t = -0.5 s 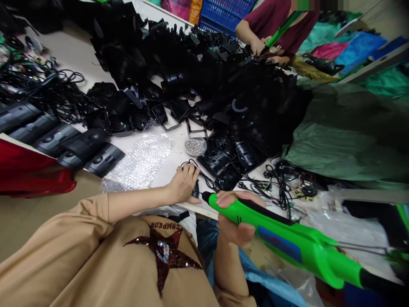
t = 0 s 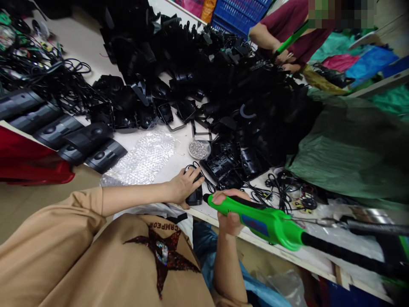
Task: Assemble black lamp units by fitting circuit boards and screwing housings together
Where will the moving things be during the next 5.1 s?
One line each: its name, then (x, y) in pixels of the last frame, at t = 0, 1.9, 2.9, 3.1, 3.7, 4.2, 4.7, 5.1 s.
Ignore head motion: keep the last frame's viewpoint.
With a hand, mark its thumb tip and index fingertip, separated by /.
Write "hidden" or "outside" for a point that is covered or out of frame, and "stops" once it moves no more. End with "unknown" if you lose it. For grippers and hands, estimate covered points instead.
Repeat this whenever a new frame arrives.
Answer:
green electric screwdriver: (259, 221) (269, 176) (308, 166) (300, 131) stops
black cylindrical lamp unit with cord: (194, 191) (192, 192) (192, 193) (196, 190) (198, 183) (206, 183) (214, 181) (216, 184)
black U-shaped bracket: (173, 119) (173, 119) (173, 119) (173, 119) (173, 119) (175, 121) (178, 124) (165, 112)
left hand: (187, 209)/(204, 178) (191, 212)/(199, 180) (183, 196)/(197, 174) (189, 188)/(198, 174) (179, 148)/(181, 149) (184, 117)/(187, 108) (175, 134)/(176, 130) (173, 108)/(172, 108)
right hand: (232, 214)/(227, 193) (249, 201)/(231, 182) (261, 168)/(280, 167) (223, 191)/(240, 173) (200, 193)/(212, 176) (211, 192)/(216, 174) (226, 184)/(219, 181) (229, 182)/(216, 182)

